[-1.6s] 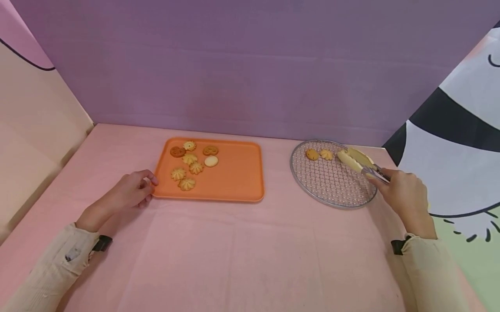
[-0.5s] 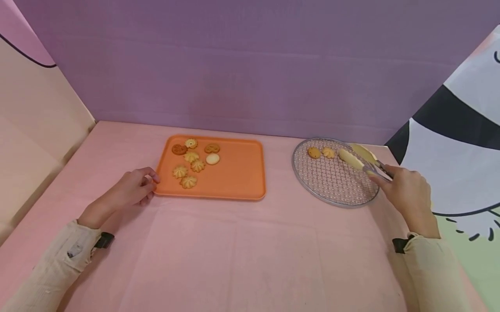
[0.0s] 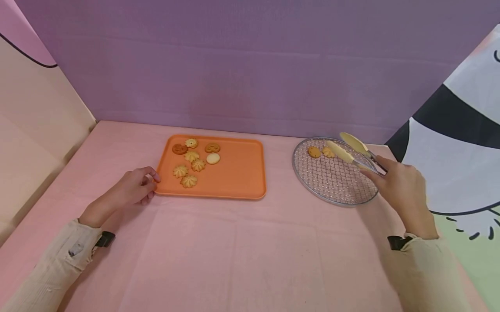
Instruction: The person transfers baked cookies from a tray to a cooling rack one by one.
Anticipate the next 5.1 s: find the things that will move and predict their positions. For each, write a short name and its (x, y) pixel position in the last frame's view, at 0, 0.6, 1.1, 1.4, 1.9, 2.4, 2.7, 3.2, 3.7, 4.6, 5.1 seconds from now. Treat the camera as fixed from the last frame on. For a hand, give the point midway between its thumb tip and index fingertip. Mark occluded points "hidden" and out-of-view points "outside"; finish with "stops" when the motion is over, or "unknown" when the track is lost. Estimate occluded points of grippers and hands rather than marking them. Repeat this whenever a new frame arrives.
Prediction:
metal tongs with cream tips: (362, 159) (343, 155) (312, 166) (292, 174) (274, 177) (258, 175) (252, 176) (243, 167) (235, 164) (241, 165) (249, 168)
pale plain round cookie: (213, 158) (213, 158) (213, 158) (213, 158) (213, 158) (213, 158) (213, 158) (213, 158) (213, 158) (216, 160) (224, 161)
right hand: (373, 166) (353, 164) (327, 173) (310, 180) (291, 182) (276, 178) (270, 179) (260, 170) (253, 170) (255, 168) (265, 172)

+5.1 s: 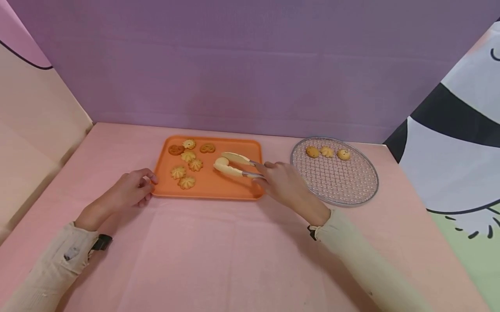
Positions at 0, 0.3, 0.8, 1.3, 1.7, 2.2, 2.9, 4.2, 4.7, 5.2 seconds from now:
metal tongs with cream tips: (247, 168) (252, 167) (261, 170) (273, 173) (286, 174) (302, 172) (326, 167) (326, 171) (326, 171) (313, 169)
pale plain round cookie: (222, 162) (225, 159) (233, 160) (244, 162) (256, 161) (273, 157) (300, 152) (302, 160) stops
right hand: (263, 172) (268, 172) (279, 176) (289, 179) (301, 181) (316, 178) (341, 174) (341, 178) (339, 178) (327, 178)

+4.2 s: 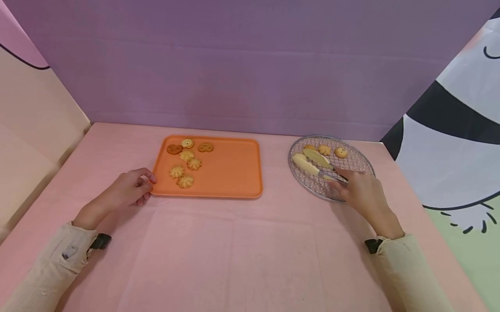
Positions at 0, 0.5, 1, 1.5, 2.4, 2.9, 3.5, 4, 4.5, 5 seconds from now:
metal tongs with cream tips: (323, 169) (323, 169) (310, 168) (292, 176) (261, 184) (240, 180) (223, 174) (223, 167) (218, 170) (215, 173)
right hand: (338, 176) (337, 175) (325, 176) (308, 183) (279, 189) (259, 183) (242, 175) (240, 172) (239, 178) (236, 178)

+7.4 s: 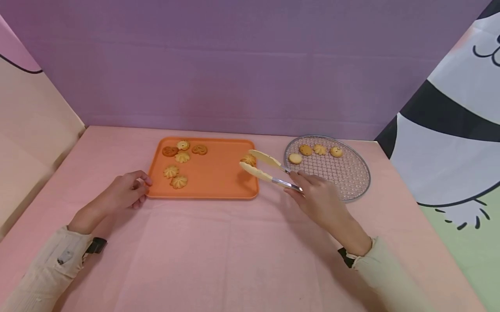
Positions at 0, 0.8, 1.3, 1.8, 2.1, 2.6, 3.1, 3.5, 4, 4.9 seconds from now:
metal tongs with cream tips: (277, 174) (313, 173) (331, 172) (336, 173) (337, 173) (336, 173) (334, 172) (330, 171) (330, 170) (295, 175)
golden swirl cookie: (248, 160) (286, 157) (306, 156) (312, 159) stops
right hand: (295, 182) (328, 182) (345, 181) (351, 182) (352, 182) (351, 182) (349, 181) (346, 180) (344, 179) (312, 183)

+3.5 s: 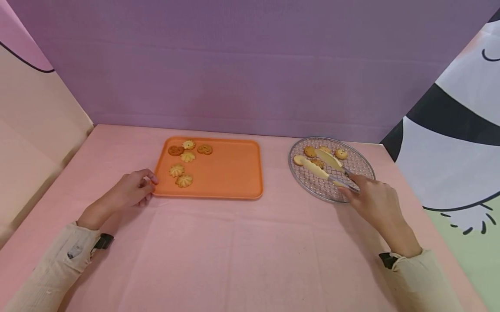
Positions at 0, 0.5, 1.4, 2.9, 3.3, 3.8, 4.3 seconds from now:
metal tongs with cream tips: (335, 173) (334, 172) (300, 176) (226, 175) (218, 178) (210, 179) (214, 180)
right hand: (351, 182) (349, 181) (317, 184) (247, 179) (237, 182) (232, 188) (232, 183)

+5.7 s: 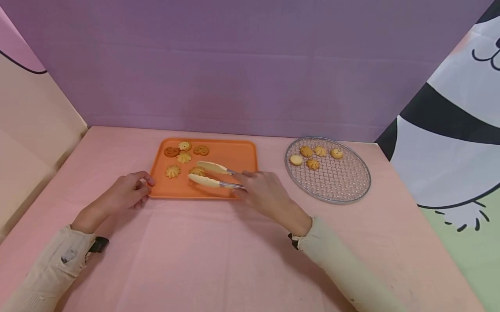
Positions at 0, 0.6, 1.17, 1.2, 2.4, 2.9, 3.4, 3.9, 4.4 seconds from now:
metal tongs with cream tips: (224, 179) (243, 177) (266, 179) (269, 179) (312, 178) (299, 185) (308, 181) (302, 182) (319, 175)
golden swirl cookie: (198, 172) (215, 169) (238, 168) (240, 168) (273, 172) (273, 172) (273, 172) (277, 171) (292, 159)
right hand: (242, 182) (262, 183) (284, 185) (286, 185) (329, 186) (316, 191) (323, 188) (319, 190) (334, 185)

